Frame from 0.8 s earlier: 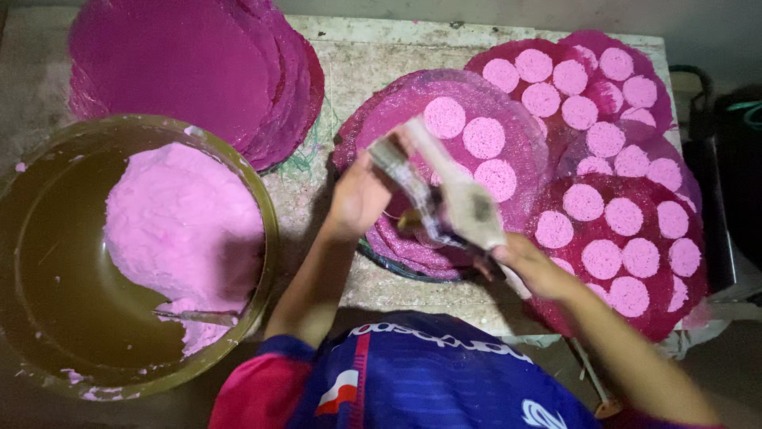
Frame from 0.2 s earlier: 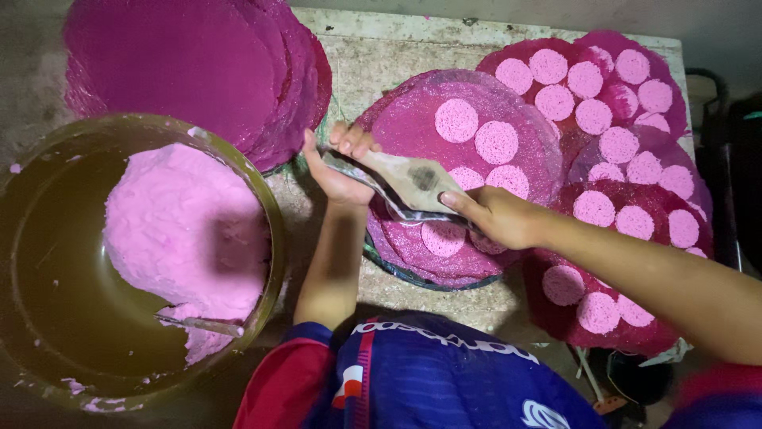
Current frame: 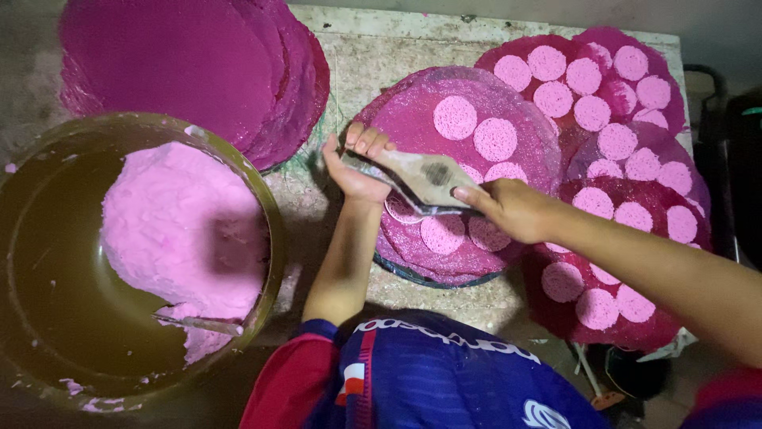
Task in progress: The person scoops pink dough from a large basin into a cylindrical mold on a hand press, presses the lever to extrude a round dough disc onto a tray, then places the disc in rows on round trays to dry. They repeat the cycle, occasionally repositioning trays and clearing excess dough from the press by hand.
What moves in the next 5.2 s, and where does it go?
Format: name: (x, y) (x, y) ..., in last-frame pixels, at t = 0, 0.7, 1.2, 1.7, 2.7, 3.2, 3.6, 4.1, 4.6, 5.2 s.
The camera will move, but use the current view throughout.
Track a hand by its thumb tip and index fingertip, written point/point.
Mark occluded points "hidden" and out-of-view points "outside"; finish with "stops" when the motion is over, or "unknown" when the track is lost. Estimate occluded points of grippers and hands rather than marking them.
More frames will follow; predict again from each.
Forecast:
hand press with brass cylinder: (426, 182) (423, 176) (415, 158) (519, 159) (440, 305) outside outside outside (9, 335) (26, 309)
dough knife: (199, 323) (199, 323) (199, 323) (199, 323) (199, 323) (199, 323) (199, 323) (199, 323) (131, 297) (132, 316)
thin white ring mold: (404, 204) (404, 204) (404, 204) (407, 199) (421, 134) stops
left hand: (329, 134)/(349, 145) (331, 127)/(350, 138) (311, 104)/(341, 119) (408, 229)/(407, 167) (474, 301)/(487, 270) outside/(355, 418) outside/(231, 397) (65, 337)/(44, 326) (37, 308)/outside (57, 292)/outside
right hand: (457, 193)/(486, 219) (453, 186)/(479, 215) (446, 172)/(457, 172) (550, 223)/(515, 221) (499, 357)/(514, 308) outside outside (151, 265)/(135, 252) (184, 275)/(191, 265) (203, 279)/(197, 271)

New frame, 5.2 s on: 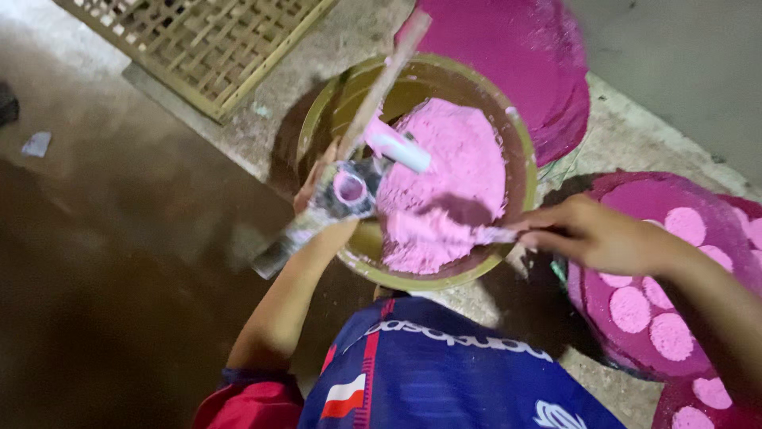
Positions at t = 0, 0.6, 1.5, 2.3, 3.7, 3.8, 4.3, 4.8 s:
hand press with brass cylinder: (354, 179) (403, 212) (396, 190) (388, 187) (353, 151) (356, 146) (352, 132) (369, 167)
dough knife: (467, 235) (454, 232) (447, 189) (426, 203) (487, 115) (480, 118) (487, 127) (495, 147)
left hand: (369, 180)/(361, 146) (414, 229)/(419, 200) (400, 206)/(398, 157) (384, 204)/(386, 178) (348, 201)/(362, 165) (353, 196)/(370, 159) (364, 177)/(367, 147) (384, 196)/(367, 114)
right hand: (518, 242)/(496, 233) (489, 254)/(471, 229) (483, 212)/(462, 187) (459, 219)/(449, 197) (517, 140)/(499, 105) (506, 144)/(489, 110) (496, 166)/(483, 141) (533, 175)/(520, 142)

